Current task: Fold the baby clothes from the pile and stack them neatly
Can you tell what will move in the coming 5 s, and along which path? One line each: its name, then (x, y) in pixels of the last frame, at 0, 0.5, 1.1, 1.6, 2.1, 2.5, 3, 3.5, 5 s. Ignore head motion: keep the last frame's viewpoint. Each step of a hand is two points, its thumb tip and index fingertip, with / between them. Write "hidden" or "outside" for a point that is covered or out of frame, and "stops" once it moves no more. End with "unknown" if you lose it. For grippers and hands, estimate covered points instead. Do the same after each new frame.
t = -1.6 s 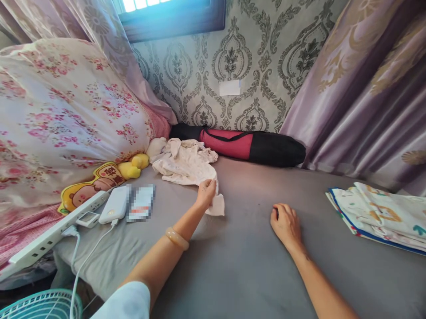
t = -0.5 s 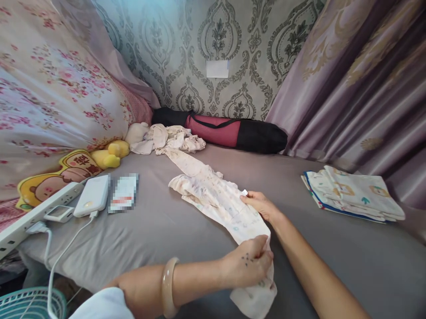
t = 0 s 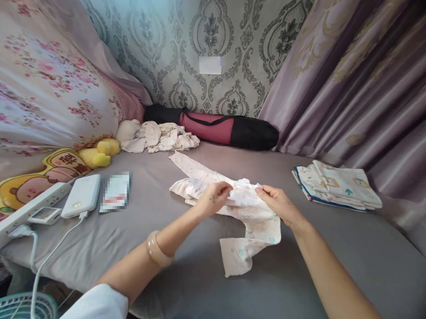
pale pink patterned long-sleeve baby shirt: (233, 202) (241, 225) (260, 212) (257, 207) (253, 201) (250, 175) (255, 158) (251, 167) (237, 190)
left hand: (230, 191)/(234, 193) (238, 192)/(247, 192) (231, 189)/(239, 183) (221, 187)/(222, 180) (224, 174)/(221, 168) (218, 134)/(222, 128) (222, 127)/(215, 129) (222, 116)/(221, 118) (215, 214)/(216, 215)
right hand: (255, 189)/(251, 194) (273, 230)/(263, 234) (309, 207)/(295, 198) (300, 188)/(289, 183) (302, 178)/(292, 173) (309, 155)/(303, 151) (315, 142)/(311, 139) (306, 134)/(301, 133) (242, 221)/(231, 216)

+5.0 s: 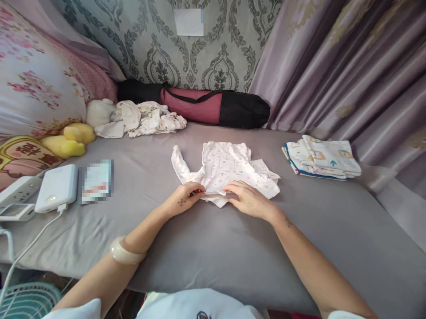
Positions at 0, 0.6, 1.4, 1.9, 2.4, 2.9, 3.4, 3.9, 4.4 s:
left hand: (205, 194)/(206, 195) (204, 192)/(204, 189) (209, 185)/(204, 191) (209, 183)/(205, 187) (211, 186)/(206, 188) (208, 187)/(206, 187) (208, 184)/(206, 186) (208, 186)/(208, 187) (207, 184)/(208, 189)
right hand: (232, 198)/(221, 194) (222, 185)/(218, 184) (218, 195)/(211, 197) (208, 193)/(209, 195) (209, 190)/(210, 190) (209, 187)/(213, 187) (209, 186)/(213, 186) (209, 185)/(214, 186) (210, 184)/(215, 184)

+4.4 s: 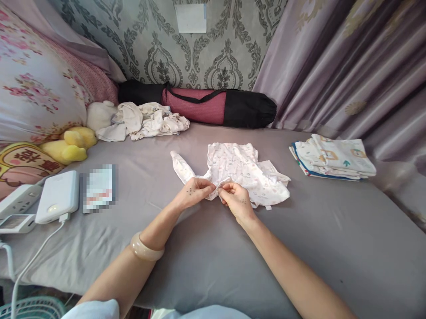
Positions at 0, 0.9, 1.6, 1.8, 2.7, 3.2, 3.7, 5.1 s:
left hand: (216, 189)/(216, 195) (217, 192)/(213, 195) (217, 194)/(213, 197) (217, 193)/(215, 195) (211, 182)/(210, 190) (184, 188)/(190, 191) (187, 182)/(194, 181) (217, 182)/(219, 181)
right hand: (218, 189)/(224, 189) (218, 194)/(216, 186) (219, 195)/(217, 196) (221, 194)/(220, 197) (231, 189)/(228, 179) (261, 192)/(252, 195) (258, 189)/(249, 183) (223, 192)/(220, 193)

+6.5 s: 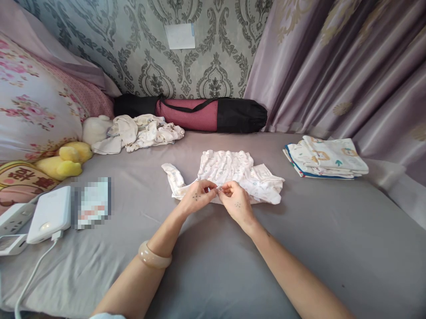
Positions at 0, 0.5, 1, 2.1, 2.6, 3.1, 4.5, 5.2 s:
pale pink patterned long-sleeve baby shirt: (227, 175) (227, 174) (228, 174) (228, 174) (226, 175) (228, 176) (228, 166) (220, 137)
left hand: (215, 190)/(218, 192) (217, 191)/(217, 194) (217, 191)/(217, 195) (216, 195)/(218, 199) (211, 187)/(213, 189) (219, 191)/(219, 194) (251, 132)/(252, 130) (205, 74)/(200, 72)
right hand: (219, 191)/(222, 189) (221, 195)/(218, 189) (220, 194)/(216, 193) (220, 195)/(219, 198) (256, 180)/(252, 181) (257, 180)/(253, 184) (230, 182)/(234, 188) (235, 149)/(234, 151)

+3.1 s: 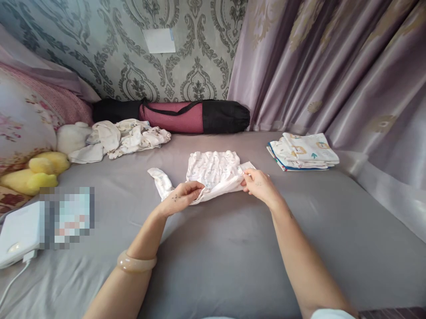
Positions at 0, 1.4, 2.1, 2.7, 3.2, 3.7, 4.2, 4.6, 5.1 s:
pale pink patterned long-sleeve baby shirt: (214, 175) (212, 165) (203, 138) (217, 148) (219, 113) (218, 183) (223, 119) (223, 157) (223, 144)
left hand: (205, 191)/(206, 193) (231, 132)/(233, 130) (181, 78)/(175, 76) (175, 101)/(167, 109) (176, 86)/(175, 98) (179, 105)/(174, 115) (184, 111)/(176, 119) (188, 104)/(182, 111) (188, 97)/(185, 102)
right hand: (243, 177)/(239, 181) (216, 181)/(220, 186) (219, 149)/(218, 150) (251, 105)/(253, 108) (266, 90)/(260, 89) (267, 115)/(264, 119) (265, 107)/(261, 108) (261, 107)/(260, 110) (266, 108)/(263, 111)

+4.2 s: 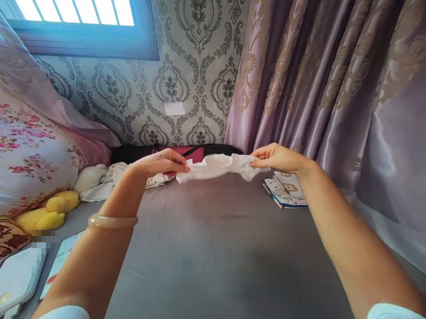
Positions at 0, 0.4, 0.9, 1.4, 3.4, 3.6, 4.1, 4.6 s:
pale pink patterned long-sleeve baby shirt: (218, 167) (220, 197) (219, 186) (220, 178) (229, 184) (228, 183) (235, 221) (215, 232)
left hand: (189, 162)/(183, 167) (193, 156)/(188, 160) (193, 153)/(191, 155) (193, 154)/(192, 154) (182, 147)/(183, 149) (180, 146)/(183, 145) (170, 143)/(170, 141) (193, 187)/(192, 191)
right hand: (248, 159)/(247, 158) (246, 158)/(247, 159) (248, 161)/(248, 161) (247, 157)/(247, 158) (256, 155)/(258, 154) (259, 158)/(259, 156) (284, 158)/(277, 156) (244, 194)/(244, 194)

